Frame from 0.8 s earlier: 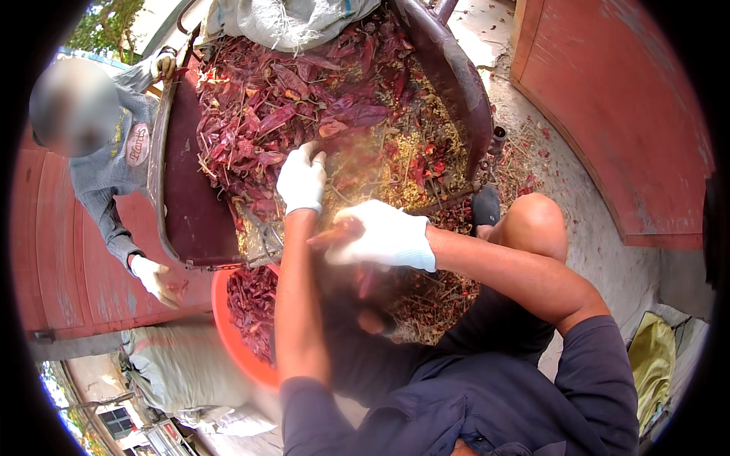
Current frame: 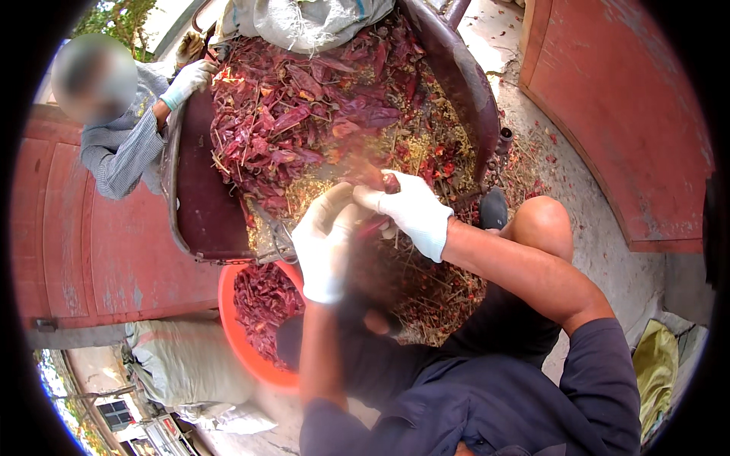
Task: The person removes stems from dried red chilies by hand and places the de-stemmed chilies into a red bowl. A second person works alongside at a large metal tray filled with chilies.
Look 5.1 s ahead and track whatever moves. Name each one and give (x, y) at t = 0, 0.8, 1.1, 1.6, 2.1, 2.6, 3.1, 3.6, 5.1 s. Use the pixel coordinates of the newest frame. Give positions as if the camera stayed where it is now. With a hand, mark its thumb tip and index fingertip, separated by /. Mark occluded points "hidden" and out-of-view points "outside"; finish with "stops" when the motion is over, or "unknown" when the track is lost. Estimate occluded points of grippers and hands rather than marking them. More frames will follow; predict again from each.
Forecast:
bunch of dried red chilies: (374, 194) (377, 190) (369, 191) (355, 199) (228, 290) hidden hidden hidden hidden
left hand: (348, 200)/(344, 187) (331, 160)/(328, 158) (353, 197)/(360, 197) (338, 204)/(340, 206) (363, 216)/(363, 212) (364, 227)/(362, 226) (353, 202)/(351, 192) (368, 182)/(365, 166) (388, 218)/(402, 209)
right hand: (359, 190)/(361, 191) (367, 198)/(370, 198) (364, 197)/(365, 189) (348, 198)/(352, 192) (245, 312)/(223, 272) (284, 204)/(269, 200) (425, 150)/(416, 135) (402, 157)/(395, 149) (436, 191)/(424, 180)

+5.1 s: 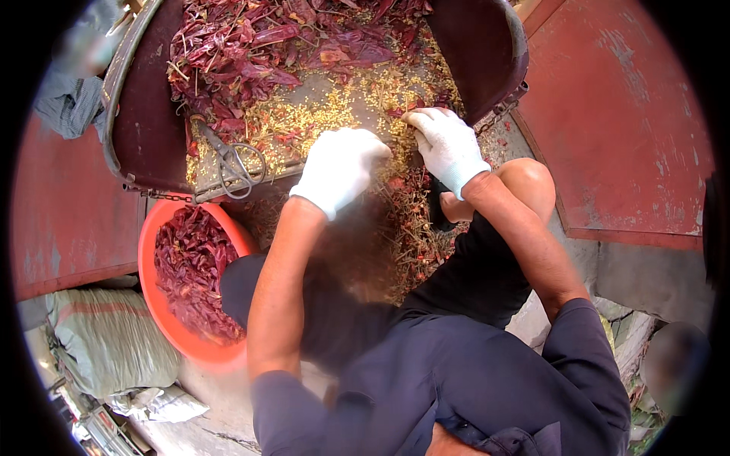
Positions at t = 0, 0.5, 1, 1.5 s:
dark red dried chili: (370, 51) (370, 51) (338, 78) (363, 84)
left hand: (363, 153)/(380, 145) (307, 133)/(305, 123) (318, 139)/(316, 129) (321, 112)/(316, 104)
right hand: (417, 132)/(407, 119) (409, 66)/(397, 56) (359, 78)/(354, 68) (366, 76)/(373, 70)

